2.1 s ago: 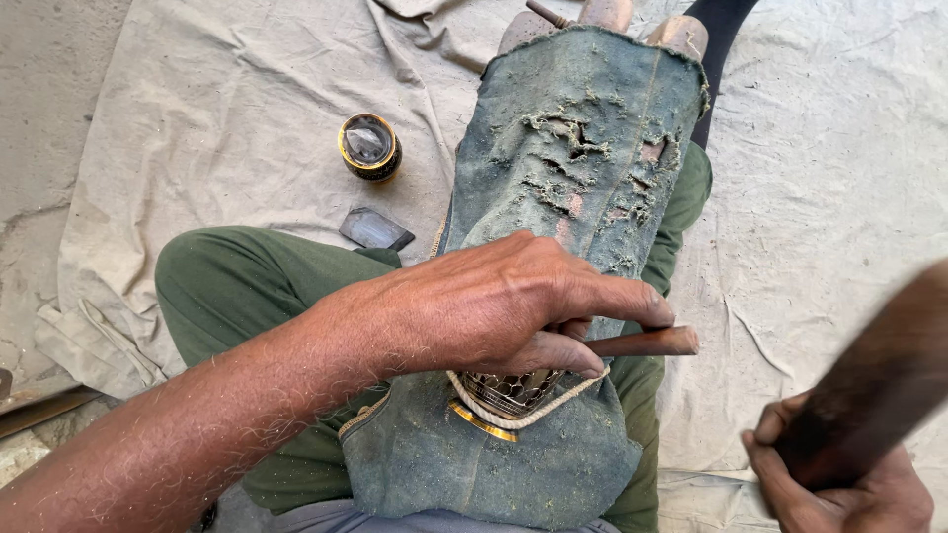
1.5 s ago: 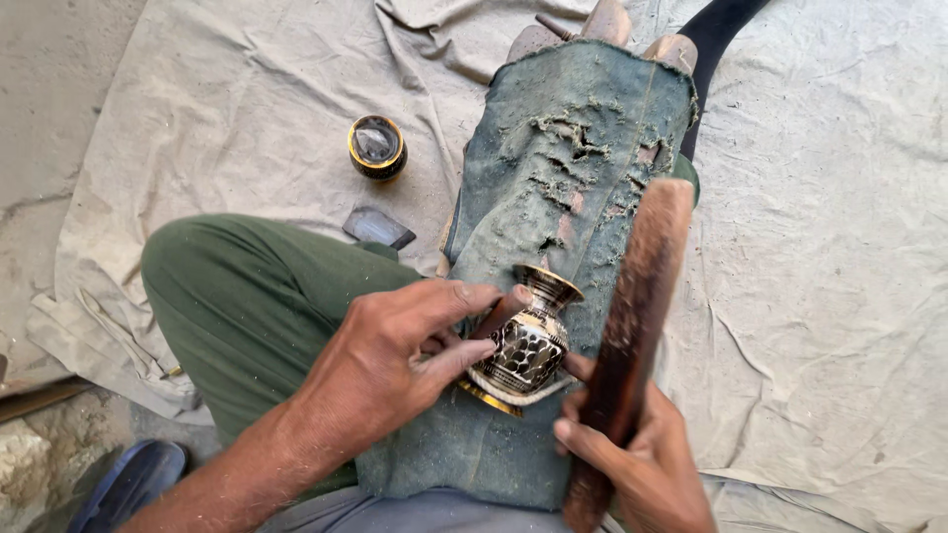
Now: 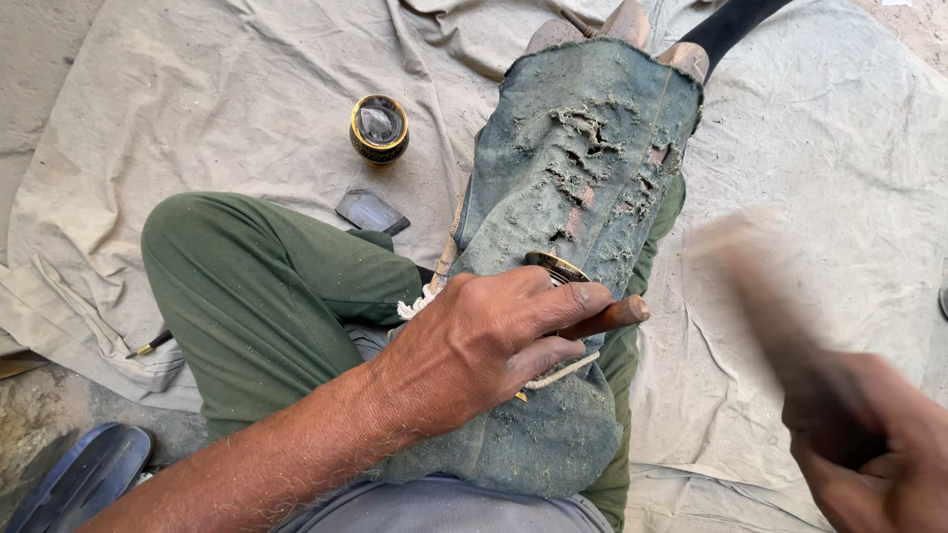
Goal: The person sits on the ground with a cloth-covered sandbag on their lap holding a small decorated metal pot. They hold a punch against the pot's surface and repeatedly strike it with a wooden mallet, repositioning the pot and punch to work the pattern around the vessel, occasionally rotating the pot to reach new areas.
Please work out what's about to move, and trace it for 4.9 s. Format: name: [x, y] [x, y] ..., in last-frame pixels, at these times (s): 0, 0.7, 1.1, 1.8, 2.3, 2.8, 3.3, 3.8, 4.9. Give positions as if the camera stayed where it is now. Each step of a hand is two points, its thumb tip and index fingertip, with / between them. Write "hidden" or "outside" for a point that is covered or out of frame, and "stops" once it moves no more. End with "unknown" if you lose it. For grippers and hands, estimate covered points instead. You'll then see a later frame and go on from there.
wooden mallet stick: [785, 348] [914, 388] [867, 351] [909, 455] [897, 481] [759, 310] [755, 335] [831, 356] [784, 354]
brown metal punch: [595, 323] [604, 319] [611, 318] [618, 315] [621, 307] [613, 306] [610, 319] stops
left hand: [582, 363]/[610, 291] [586, 357]/[623, 284] [591, 357]/[634, 293] [598, 349]/[648, 291] [600, 339]/[647, 278] [594, 348]/[646, 285] [590, 351]/[632, 296] stops
right hand: [786, 424]/[782, 380] [790, 408]/[810, 365] [790, 409]/[815, 388] [814, 408]/[874, 390] [789, 422]/[859, 421] [739, 393]/[767, 354] [743, 395]/[764, 353] [752, 422]/[781, 380] [750, 414]/[778, 379]

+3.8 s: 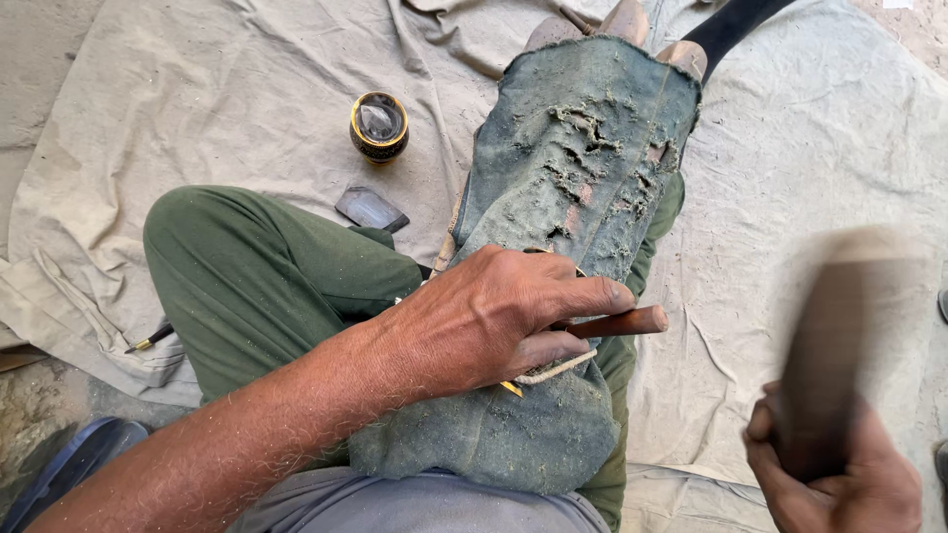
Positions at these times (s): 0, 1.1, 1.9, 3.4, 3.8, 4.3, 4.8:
wooden mallet stick: [827, 363] [779, 359] [870, 355] [720, 497] outside [773, 517] [729, 499]
brown metal punch: [604, 326] [605, 325] [608, 318] [415, 257] [316, 283] [377, 342] [456, 417]
left hand: [583, 352]/[626, 299] [580, 356]/[630, 298] [584, 352]/[632, 287] [426, 304]/[429, 253] [343, 297]/[331, 255] [559, 511]/[580, 503] [505, 407]/[537, 397]
right hand: [747, 427]/[776, 386] [745, 420]/[774, 385] [764, 417]/[795, 380] [679, 473]/[744, 463] [658, 447]/[683, 441] [643, 444]/[672, 432] [635, 438]/[666, 423]

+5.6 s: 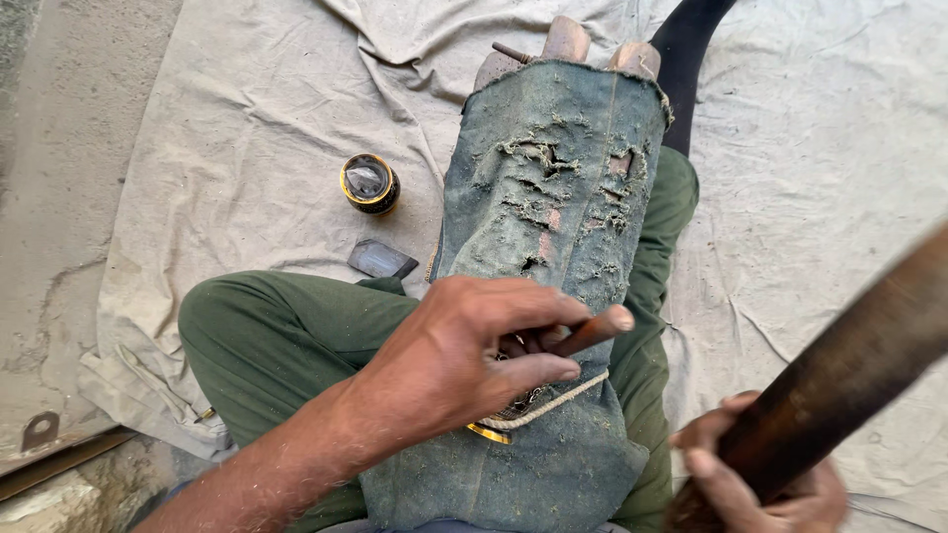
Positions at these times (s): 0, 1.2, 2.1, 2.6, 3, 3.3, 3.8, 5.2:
wooden mallet stick: [829, 388] [734, 404] [839, 403] [771, 396] [775, 402] [865, 425] [840, 376] [824, 331]
brown metal punch: [581, 338] [615, 353] [619, 351] [624, 355] [625, 352] [622, 350] [620, 348] [612, 341]
left hand: [573, 383]/[618, 315] [634, 368]/[624, 346] [596, 375]/[646, 327] [611, 366]/[632, 343] [601, 375]/[618, 340] [600, 392]/[630, 340] [592, 392]/[628, 334] [590, 370]/[625, 323]
right hand: [699, 450]/[736, 412] [718, 462]/[737, 430] [725, 449]/[761, 417] [735, 457]/[752, 431] [736, 454]/[759, 429] [729, 447]/[764, 416] [755, 437]/[779, 402] [757, 412]/[775, 373]

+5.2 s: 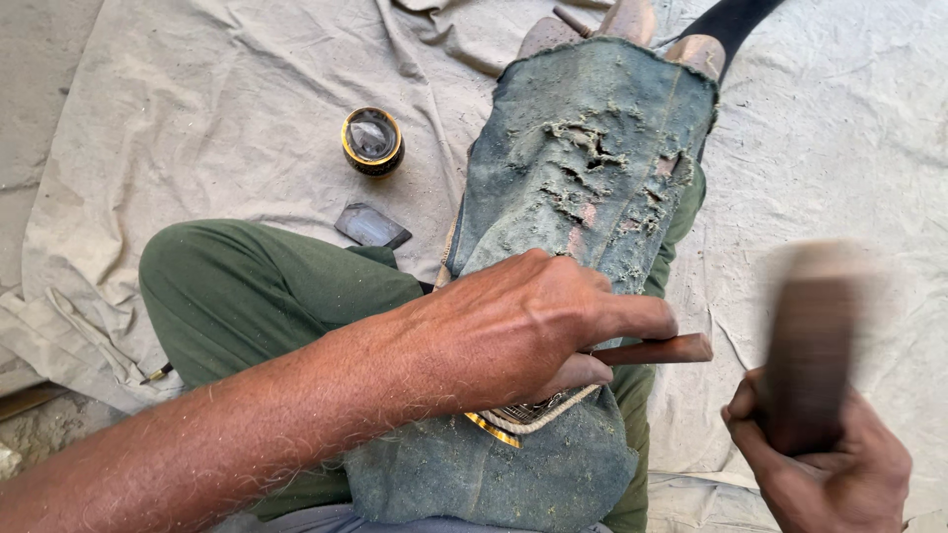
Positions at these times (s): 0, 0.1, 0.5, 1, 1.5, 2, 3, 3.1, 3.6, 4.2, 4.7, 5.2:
wooden mallet stick: [810, 355] [868, 417] [836, 358] [775, 373] [869, 374] [889, 368] [917, 458] [865, 381] [793, 511] [859, 393] [740, 277] [774, 233]
brown metal punch: [640, 352] [643, 349] [635, 348] [637, 348] [636, 347] [633, 344] [631, 342] [630, 345] [376, 264] [568, 308] stops
left hand: [613, 379]/[658, 337] [615, 382]/[678, 324] [613, 371]/[664, 330] [603, 374]/[664, 333] [599, 378]/[665, 321] [591, 374]/[656, 325] [595, 376]/[661, 306] [602, 383]/[671, 316] [407, 296]/[395, 240] [577, 352]/[579, 273] [575, 351]/[566, 279] [576, 357]/[570, 286]
right hand: [734, 422]/[758, 389] [759, 416]/[800, 392] [767, 434]/[790, 385] [773, 437]/[794, 396] [775, 432]/[807, 399] [782, 421]/[813, 382] [803, 427]/[841, 423] [804, 449]/[824, 432] [623, 449]/[676, 450] [719, 422]/[777, 369] [789, 351]/[797, 276] [785, 365]/[817, 281]

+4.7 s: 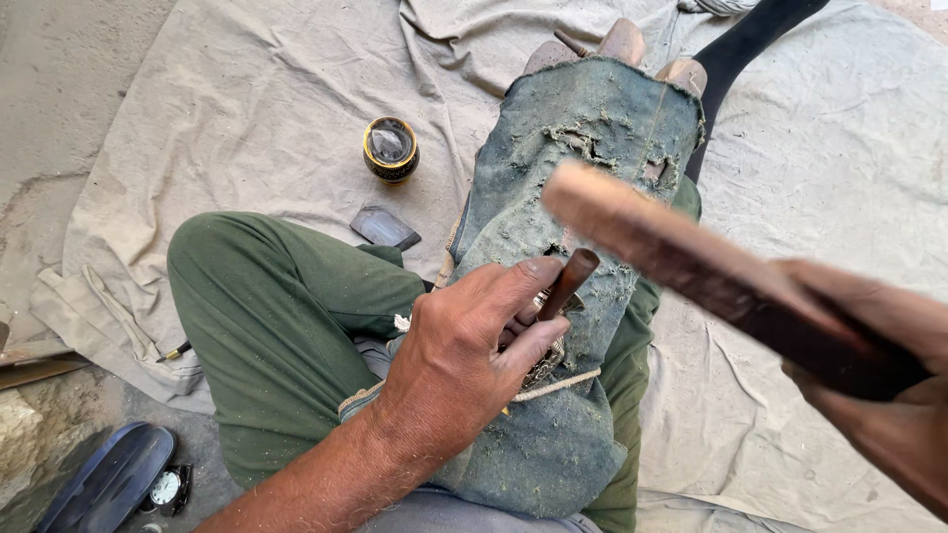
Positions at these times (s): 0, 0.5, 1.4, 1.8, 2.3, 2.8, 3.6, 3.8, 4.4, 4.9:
wooden mallet stick: [726, 281] [753, 236] [898, 214] [684, 235] [849, 167] [819, 165] [936, 299] [659, 255] [918, 367] [898, 406]
brown metal punch: [564, 287] [564, 293] [566, 293] [569, 299] [576, 304] [579, 309] [588, 314] [578, 316] [587, 287] [556, 338]
left hand: [564, 332]/[558, 264] [565, 337]/[561, 269] [562, 339]/[569, 259] [561, 342]/[568, 276] [564, 345]/[579, 279] [565, 349]/[585, 281] [570, 356]/[604, 285] [577, 357]/[610, 280] [573, 339]/[597, 269] [551, 376]/[571, 316]
right hand: [773, 353]/[777, 280] [765, 361]/[793, 281] [737, 327]/[781, 319] [745, 362]/[775, 305] [708, 335]/[758, 304] [709, 349]/[752, 324] [770, 300]/[793, 292] [688, 396]/[731, 362] [786, 401]/[818, 362] [784, 435]/[827, 391]

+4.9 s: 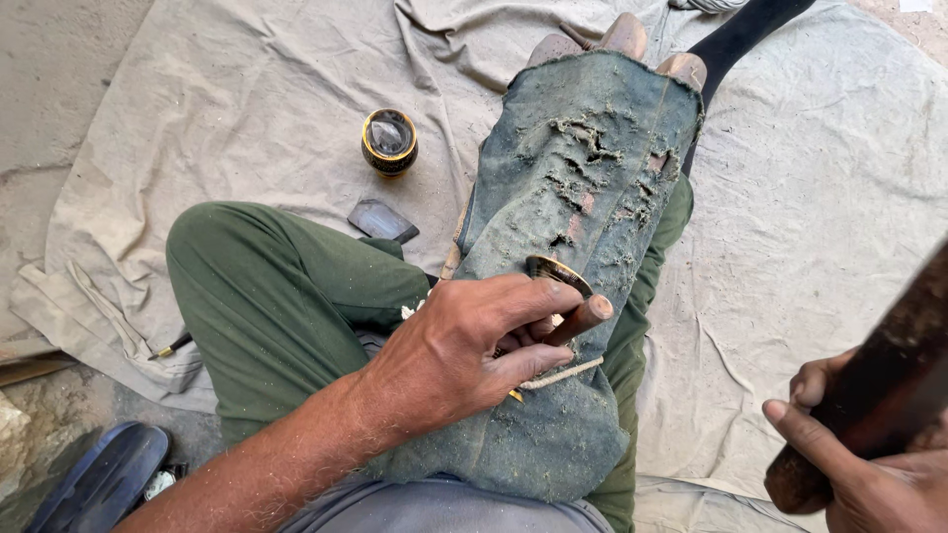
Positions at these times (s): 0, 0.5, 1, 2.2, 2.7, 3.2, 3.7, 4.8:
wooden mallet stick: [881, 385] [742, 372] [790, 333] [775, 353] [780, 361] [808, 354] [890, 368] [812, 349]
brown metal punch: [572, 326] [588, 338] [590, 332] [588, 332] [590, 335] [588, 337] [592, 334] [584, 334]
left hand: [568, 362]/[587, 304] [568, 371]/[600, 307] [574, 371]/[611, 310] stops
right hand: [776, 415]/[816, 373] [788, 429]/[806, 392] [763, 416]/[790, 368] [777, 431]/[795, 381] [768, 420]/[795, 370] [776, 423]/[800, 380] [769, 419]/[798, 383] [793, 425]/[823, 379]

